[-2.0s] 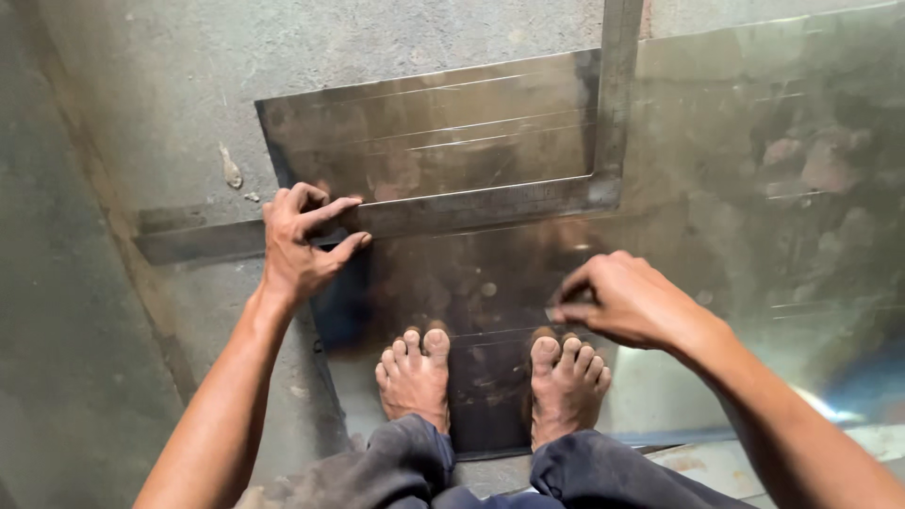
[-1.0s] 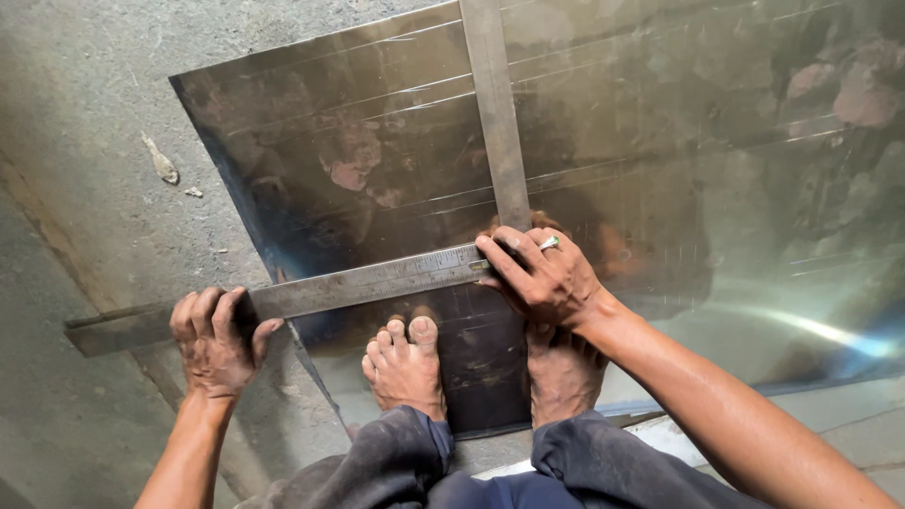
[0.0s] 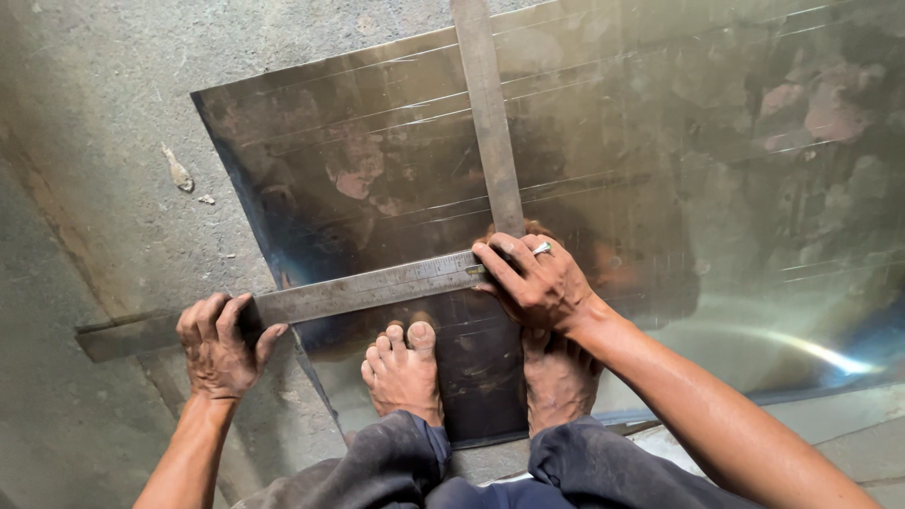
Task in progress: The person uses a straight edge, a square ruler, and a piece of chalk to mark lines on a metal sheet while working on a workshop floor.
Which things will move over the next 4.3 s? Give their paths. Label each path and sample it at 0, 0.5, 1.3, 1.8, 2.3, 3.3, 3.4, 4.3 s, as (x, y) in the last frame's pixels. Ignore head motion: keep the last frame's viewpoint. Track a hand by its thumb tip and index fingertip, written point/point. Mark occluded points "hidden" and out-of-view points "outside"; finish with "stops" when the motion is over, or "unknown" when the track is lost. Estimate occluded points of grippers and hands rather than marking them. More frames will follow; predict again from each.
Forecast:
L-shaped steel square ruler: (375, 287) (377, 287) (337, 293) (333, 292) (372, 288) (379, 283) (381, 282) (346, 291)
left hand: (283, 328)/(242, 297) (286, 326)/(244, 295) (494, 221)/(472, 104) (501, 224)/(484, 112) (260, 332)/(220, 302) (268, 323)/(229, 294) (268, 322)/(231, 292) (503, 209)/(493, 103)
right hand: (480, 282)/(477, 244) (479, 281)/(479, 243) (563, 241)/(544, 207) (548, 264)/(533, 212) (473, 284)/(476, 241) (481, 281)/(489, 238) (483, 281)/(490, 239) (562, 251)/(542, 203)

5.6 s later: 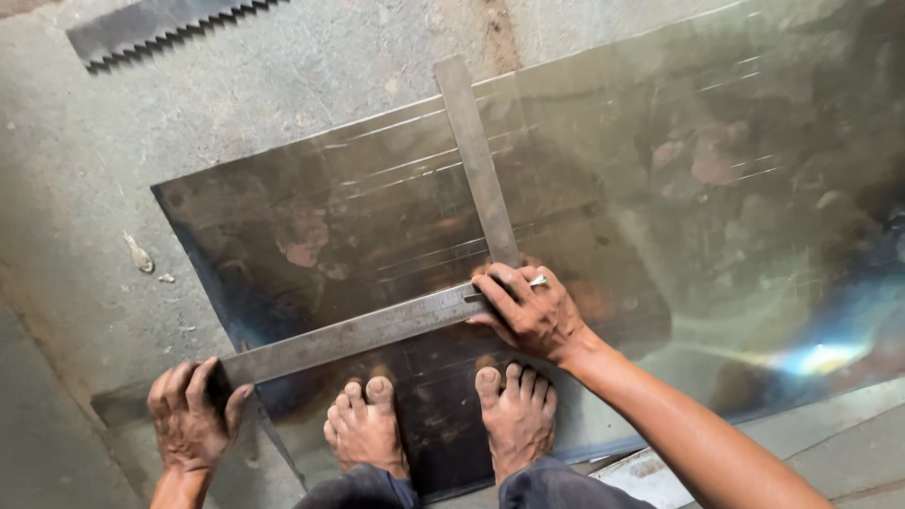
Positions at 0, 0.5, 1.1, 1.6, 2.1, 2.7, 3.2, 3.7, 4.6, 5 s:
L-shaped steel square ruler: (382, 327) (379, 326) (427, 321) (316, 349) (399, 323) (401, 323) (397, 321) (417, 322) (407, 321) (393, 349)
small marking tool with yellow grip: (475, 297) (474, 296) hidden hidden hidden (491, 303) (492, 299) (515, 281) (557, 248) (466, 340)
left hand: (248, 388)/(209, 360) (248, 384)/(210, 357) (496, 252)/(470, 143) (496, 235)/(488, 145) (375, 360)/(345, 315) (320, 361)/(287, 337) (319, 359)/(286, 332) (507, 244)/(475, 138) (457, 241)/(438, 170) (241, 400)/(228, 369)
right hand: (475, 315)/(477, 274) (475, 314)/(476, 274) (495, 312)/(486, 277) (528, 184)/(516, 143) (489, 314)/(478, 277) (486, 311)/(490, 272) (488, 312)/(493, 273) (496, 313)/(494, 273) (556, 259)/(552, 244) (495, 349)/(472, 307)

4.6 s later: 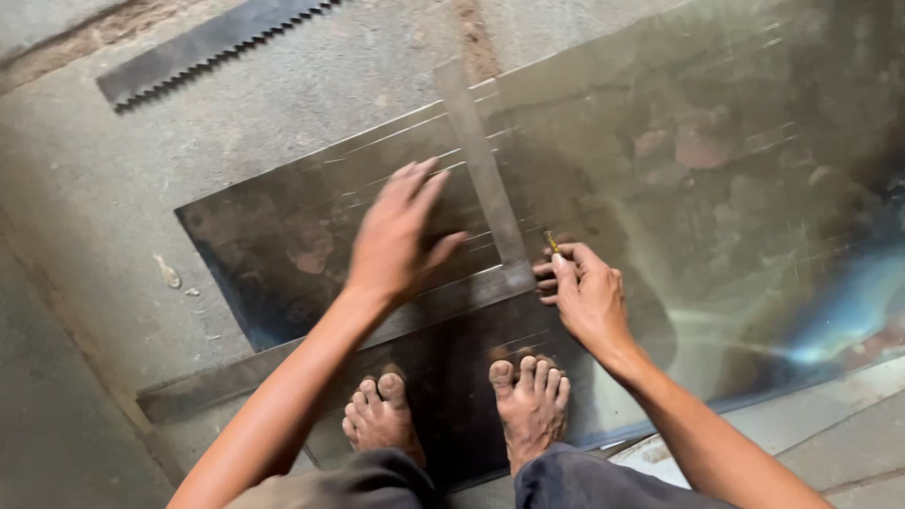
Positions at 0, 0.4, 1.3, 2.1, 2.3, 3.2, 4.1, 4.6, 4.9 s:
L-shaped steel square ruler: (410, 314) (397, 345) (514, 137) (437, 173) (425, 168) (417, 158) (425, 158) (434, 153) (429, 151)
small marking tool with yellow grip: (553, 245) (468, 335) (453, 441) (385, 399) (380, 384) (521, 251) (527, 192) (505, 161) (408, 262)
left hand: (456, 237)/(437, 169) (247, 398)/(236, 367) (449, 177)/(431, 134) (365, 219)/(350, 179) (346, 215)/(331, 176) (344, 212)/(325, 168) (352, 215)/(334, 174) (355, 211)/(336, 169) (346, 210)/(324, 172)
right hand: (553, 255)/(548, 242) (497, 345)/(473, 303) (451, 464)/(452, 425) (392, 412)/(389, 373) (387, 396)/(382, 362) (497, 244)/(495, 221) (502, 202)/(498, 185) (500, 168)/(504, 153) (405, 280)/(401, 240)

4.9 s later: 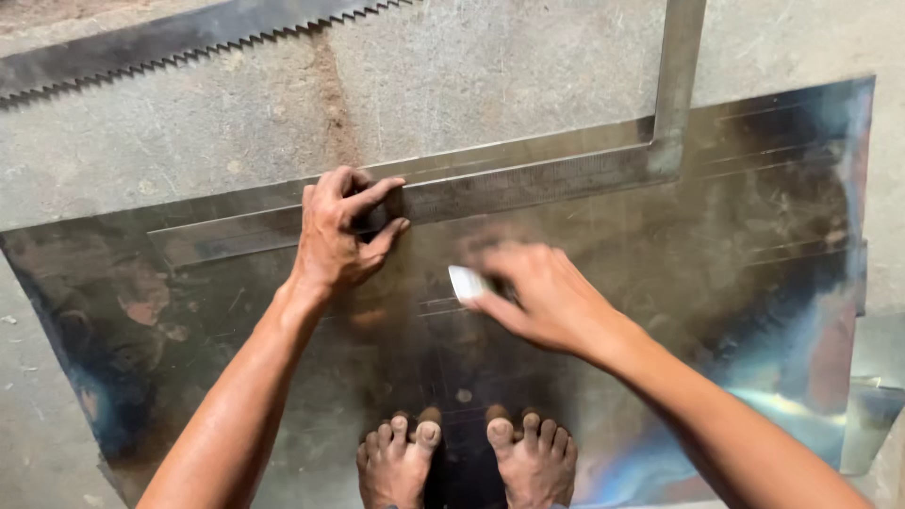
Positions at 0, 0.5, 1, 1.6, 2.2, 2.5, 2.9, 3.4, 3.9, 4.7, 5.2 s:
L-shaped steel square ruler: (506, 188) (410, 203) (404, 205) (439, 199) (436, 203) (437, 201) (435, 205) (477, 250) (483, 254) (504, 249) (495, 258)
small marking tool with yellow grip: (468, 284) (514, 169) (506, 204) (524, 222) (536, 223) (537, 221) (517, 387) (487, 364) (501, 350) (566, 270) (550, 280)
left hand: (397, 222)/(392, 180) (312, 231)/(310, 190) (322, 231)/(324, 188) (332, 231)/(335, 184) (331, 232)/(333, 188) (335, 233)/(335, 187) (339, 234)/(336, 193) (397, 279)/(396, 235) (399, 283)/(396, 239) (404, 279)/(404, 235) (401, 287)/(400, 243)
right hand: (464, 301)/(463, 261) (485, 211)/(520, 159) (492, 239)/(516, 187) (526, 229)/(528, 211) (538, 231)/(538, 213) (539, 226)/(541, 211) (512, 394)/(514, 379) (489, 368)/(489, 355) (505, 361)/(504, 346) (568, 276)/(570, 261) (551, 291)/(553, 275)

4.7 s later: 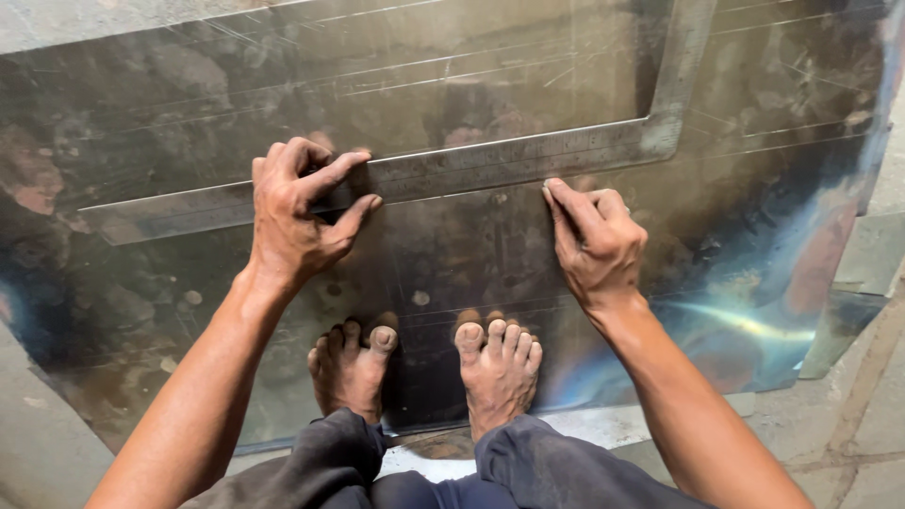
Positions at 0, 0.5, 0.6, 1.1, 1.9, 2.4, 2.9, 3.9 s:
L-shaped steel square ruler: (481, 167) (471, 176) (472, 169) (483, 173) (361, 184) (383, 182) (398, 180) (390, 182)
small marking tool with yellow grip: (549, 188) (531, 200) (532, 194) (462, 284) (479, 144) (467, 245) (499, 199) (500, 196)
left hand: (374, 204)/(366, 156) (371, 212)/(364, 165) (371, 206)/(363, 158) (378, 209)/(370, 163) (272, 221)/(261, 173) (283, 221)/(274, 173) stops
right hand: (550, 194)/(553, 179) (531, 211)/(534, 195) (532, 205)/(535, 188) (453, 294)/(464, 279) (458, 191)/(485, 132) (474, 263)/(465, 223) (504, 211)/(501, 194) (503, 206)/(505, 190)

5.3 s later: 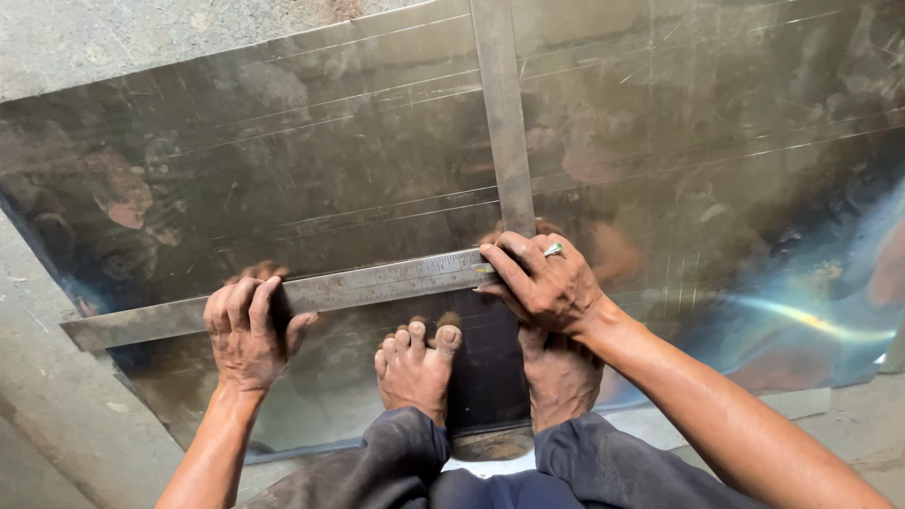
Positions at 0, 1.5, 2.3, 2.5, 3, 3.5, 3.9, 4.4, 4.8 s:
L-shaped steel square ruler: (379, 284) (363, 285) (394, 284) (397, 283) (398, 281) (403, 277) (367, 290) (369, 287) (410, 284)
small marking tool with yellow grip: (485, 269) hidden (503, 267) (499, 268) (500, 263) (504, 259) (584, 136) (546, 219) (520, 274)
left hand: (314, 312)/(273, 277) (500, 201)/(504, 100) (331, 311)/(297, 277) (333, 312)/(296, 277) (338, 308)/(299, 273) (355, 310)/(308, 261) (532, 217)/(527, 96) (523, 209)/(526, 97) (344, 308)/(310, 272)
right hand: (483, 286)/(487, 244) (554, 105)/(547, 49) (497, 288)/(502, 249) (499, 287)/(506, 247) (500, 280)/(507, 240) (510, 277)/(514, 234) (586, 159)/(593, 111) (584, 254)/(576, 207) (515, 296)/(521, 253)

